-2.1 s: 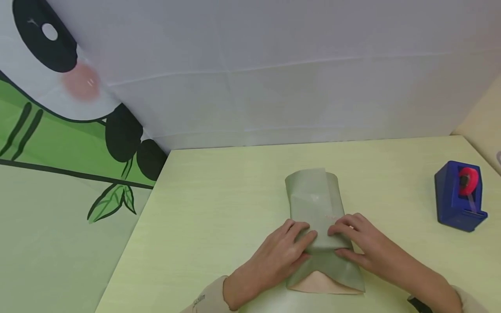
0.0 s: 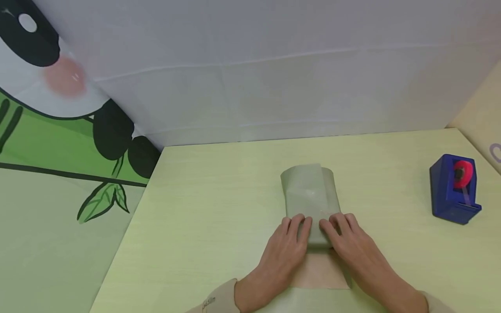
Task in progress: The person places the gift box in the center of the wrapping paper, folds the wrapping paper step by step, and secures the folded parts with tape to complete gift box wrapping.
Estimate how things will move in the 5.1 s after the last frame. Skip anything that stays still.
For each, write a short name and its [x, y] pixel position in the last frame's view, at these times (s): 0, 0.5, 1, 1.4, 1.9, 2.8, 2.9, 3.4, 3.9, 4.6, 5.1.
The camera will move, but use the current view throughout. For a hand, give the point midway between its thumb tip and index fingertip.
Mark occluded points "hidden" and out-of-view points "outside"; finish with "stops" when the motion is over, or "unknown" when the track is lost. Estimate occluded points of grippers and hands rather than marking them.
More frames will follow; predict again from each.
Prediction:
left hand: [298, 225] [297, 225] [297, 226] [297, 227] [302, 231] [315, 233] [315, 233] [314, 230] [310, 224] stops
right hand: [320, 235] [320, 232] [333, 251] [331, 264] [329, 264] [328, 262] [329, 261] [328, 263] [324, 266] [318, 262] [316, 277]

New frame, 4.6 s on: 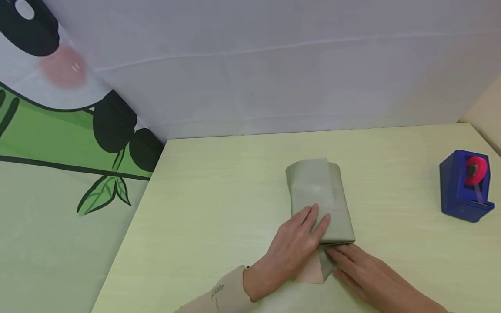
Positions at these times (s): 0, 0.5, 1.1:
right hand: [322, 260] [320, 275] [328, 253]

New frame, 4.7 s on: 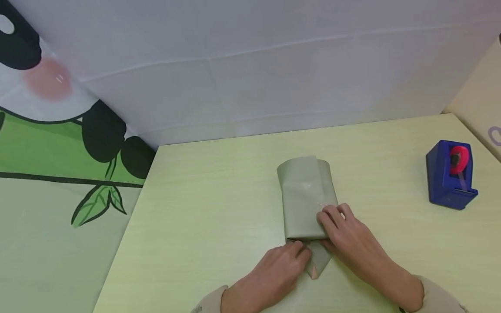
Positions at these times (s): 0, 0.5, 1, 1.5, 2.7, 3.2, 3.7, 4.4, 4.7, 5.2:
left hand: [295, 257] [298, 263] [312, 259] [317, 268] [323, 271] [319, 273] [309, 262] [303, 252] [306, 254] [304, 244]
right hand: [313, 228] [314, 228] [317, 220] [318, 220] [319, 219] [317, 220] [315, 226] stops

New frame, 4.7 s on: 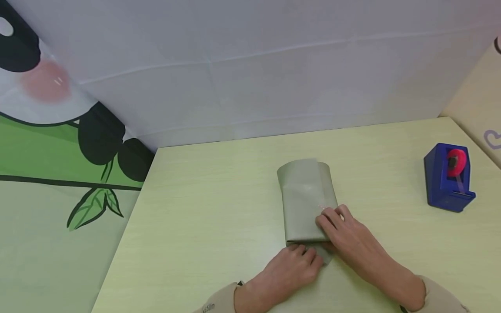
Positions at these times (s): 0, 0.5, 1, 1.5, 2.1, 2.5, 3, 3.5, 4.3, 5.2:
left hand: [303, 260] [302, 250] [299, 250] [301, 251] [304, 245] [305, 237] [301, 229] stops
right hand: [313, 232] [312, 233] [317, 233] [312, 235] [311, 234] [308, 231] [308, 234] [308, 234] [311, 235] [323, 232]

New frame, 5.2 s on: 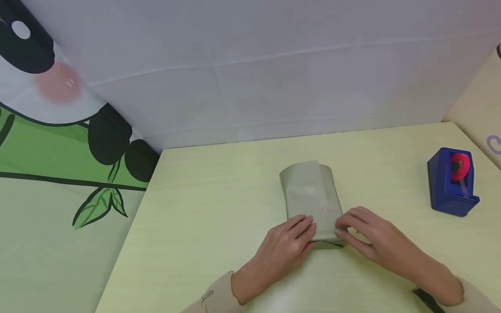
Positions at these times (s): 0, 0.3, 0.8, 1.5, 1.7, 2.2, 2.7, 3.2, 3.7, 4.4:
green wrapping paper around gift box: [312, 205] [314, 205] [314, 205] [315, 205] [314, 204] [314, 204] [310, 214] stops
right hand: [329, 233] [338, 226] [353, 219] [374, 209] [381, 207] [401, 201] [432, 207] [464, 204] [460, 204] [463, 211]

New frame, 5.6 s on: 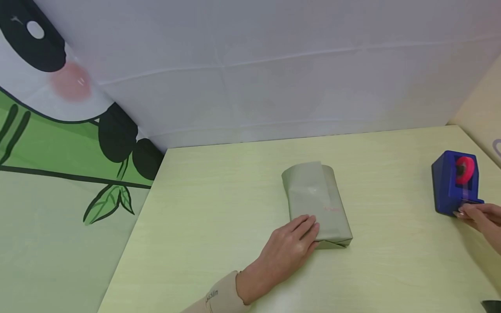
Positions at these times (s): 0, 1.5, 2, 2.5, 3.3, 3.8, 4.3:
green wrapping paper around gift box: [315, 205] [316, 206] [317, 205] [318, 205] [323, 196] [326, 190] [328, 189]
small piece of clear tape: [461, 210] hidden hidden [431, 219] [404, 205] [398, 192] [384, 197]

